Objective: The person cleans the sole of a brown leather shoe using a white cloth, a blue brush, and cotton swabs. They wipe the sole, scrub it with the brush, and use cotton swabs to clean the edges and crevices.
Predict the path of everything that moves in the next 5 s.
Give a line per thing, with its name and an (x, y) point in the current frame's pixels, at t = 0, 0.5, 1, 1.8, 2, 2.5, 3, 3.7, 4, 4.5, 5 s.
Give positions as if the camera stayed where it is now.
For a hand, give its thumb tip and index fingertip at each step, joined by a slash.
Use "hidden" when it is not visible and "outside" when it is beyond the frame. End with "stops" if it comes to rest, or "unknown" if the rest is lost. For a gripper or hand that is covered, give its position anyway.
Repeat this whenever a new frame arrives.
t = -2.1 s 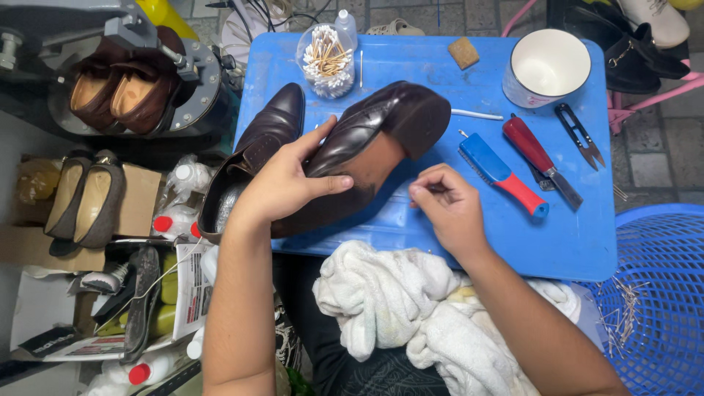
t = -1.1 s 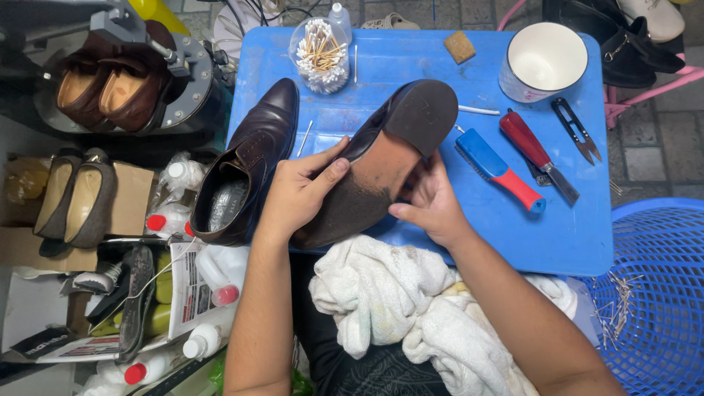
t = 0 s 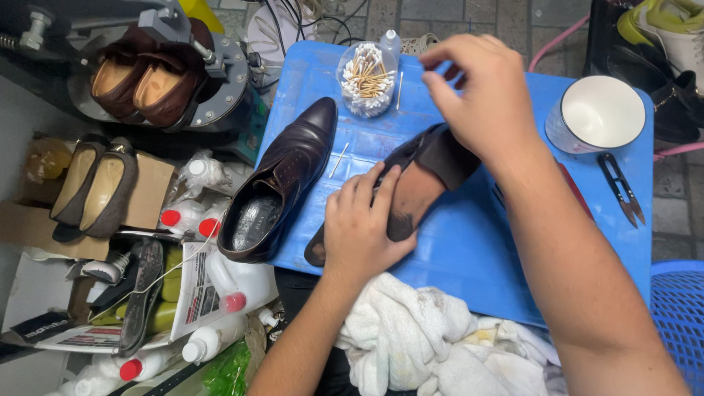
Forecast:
wooden cotton swab: hidden hidden hidden (384, 54) (385, 56) (394, 28) (501, 193) (483, 209) (495, 224) (603, 113) (575, 117)
pair of wooden cotton swabs: hidden hidden hidden (381, 60) (382, 60) (398, 46) (511, 191) (493, 207) (499, 213) stops
blue brush with red handle: (524, 210) (524, 210) (524, 210) (524, 210) (524, 210) (524, 210) (524, 210) (535, 212) (536, 210) (541, 214) (541, 214)
right hand: (430, 81)/(430, 67) (388, 65)/(381, 55) (384, 60)/(374, 54) (395, 47)/(395, 41) (397, 53)/(399, 46) (420, 39)/(423, 29) (526, 203)/(534, 201) (501, 224)/(502, 218) (520, 232)/(520, 226) (623, 120)/(620, 113) (584, 124)/(585, 117)

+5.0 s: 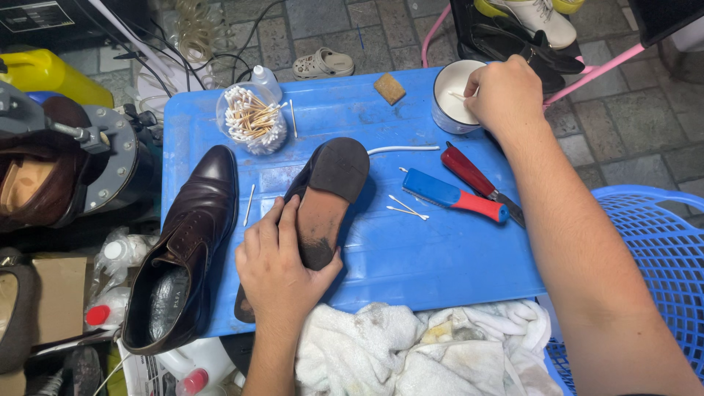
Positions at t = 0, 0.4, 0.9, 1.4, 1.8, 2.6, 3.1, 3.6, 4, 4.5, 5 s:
brown leather shoe with tan and black sole: (316, 222) (315, 221) (301, 212) stops
wooden cotton swab: (464, 98) (464, 93) (368, 211) (348, 203) (342, 208) (338, 224) (345, 206) (332, 217) (333, 217) (337, 200) (332, 220)
left hand: (336, 250)/(295, 198) (336, 248)/(294, 196) (328, 245)/(275, 192) stops
right hand: (474, 102)/(472, 96) (480, 89)/(477, 89) (373, 210)/(370, 206) (353, 208)/(354, 202) (347, 213)/(347, 206) (344, 226)/(342, 222) (348, 208)/(351, 216) (336, 214)/(342, 230) (336, 214)/(342, 228) (340, 202)/(346, 220) (335, 217)/(340, 230)

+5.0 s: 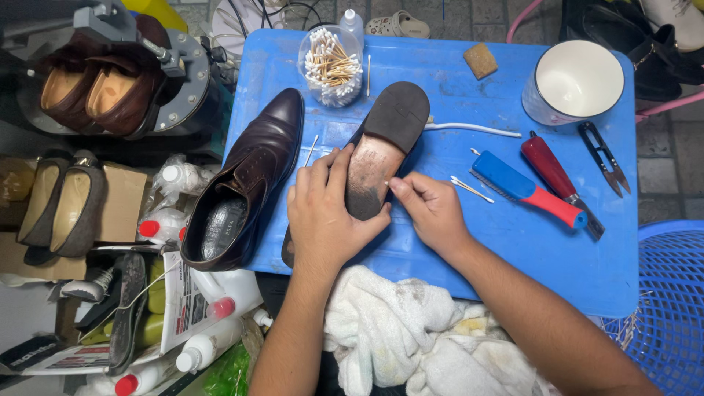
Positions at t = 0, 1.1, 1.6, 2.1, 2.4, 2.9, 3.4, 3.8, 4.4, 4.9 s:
wooden cotton swab: (392, 185) (396, 171) (391, 190) (391, 185) (388, 192) (393, 181) (391, 178) (389, 191) (384, 203) (393, 186)
right hand: (396, 182)/(397, 197) (400, 176)/(403, 194) (396, 185)/(396, 199) (396, 183)/(399, 200) (394, 186)/(396, 202) (393, 188)/(398, 208) (395, 182)/(403, 200) (388, 194)/(396, 208) (390, 196)/(398, 208) (394, 190)/(399, 200)

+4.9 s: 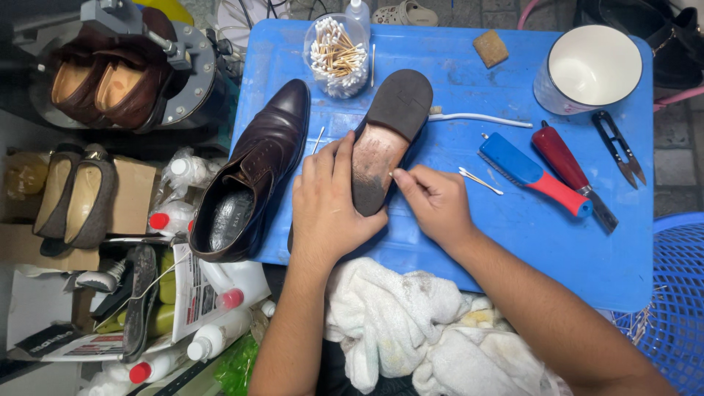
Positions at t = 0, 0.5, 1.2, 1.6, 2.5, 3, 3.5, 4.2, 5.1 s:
wooden cotton swab: (395, 175) (390, 181) (398, 171) (438, 151) (594, 52) (589, 56) (579, 63) (583, 55) (411, 145)
right hand: (396, 179)/(401, 189) (392, 181)/(404, 193) (400, 175)/(407, 192) (440, 161)/(427, 169) (594, 48)/(606, 44) (591, 64)/(600, 60) (583, 69)/(596, 69) (597, 55)/(604, 50) (417, 152)/(419, 150)

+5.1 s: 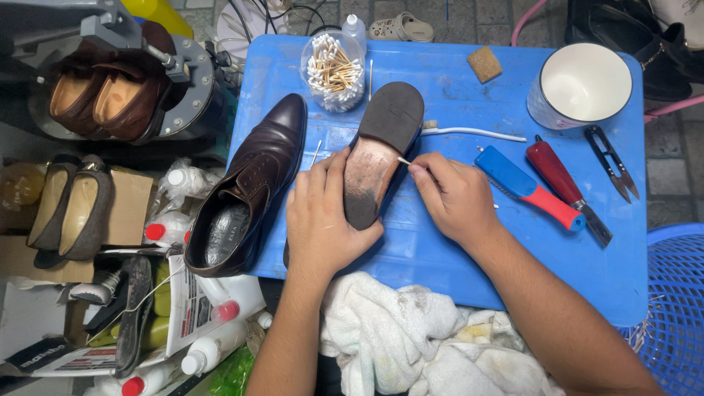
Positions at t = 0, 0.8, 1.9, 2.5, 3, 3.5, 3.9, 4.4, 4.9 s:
wooden cotton swab: (408, 163) (403, 169) (391, 182) (388, 191) (386, 197) (383, 202) (376, 222) (389, 191) (396, 174)
right hand: (414, 169)/(416, 168) (409, 175)/(409, 178) (395, 188)/(393, 192) (391, 195)/(394, 207) (390, 201)/(399, 215) (387, 204)/(392, 215) (379, 224)/(387, 231) (391, 194)/(398, 209) (399, 176)/(409, 193)

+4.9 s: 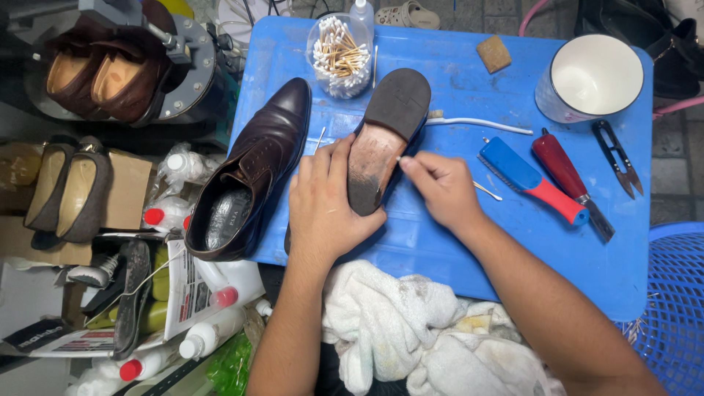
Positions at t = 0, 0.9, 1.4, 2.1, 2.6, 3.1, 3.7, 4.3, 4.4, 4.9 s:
wooden cotton swab: (401, 161) (409, 145) (411, 148) (393, 183) (394, 180) (400, 167) (388, 191) (388, 197) (397, 179) (395, 180)
right hand: (405, 162)/(414, 181) (413, 147)/(422, 165) (416, 157)/(417, 164) (398, 187)/(406, 201) (398, 183)/(407, 201) (405, 171)/(411, 190) (393, 193)/(400, 209) (394, 197)/(402, 212) (404, 183)/(412, 200) (403, 184)/(406, 196)

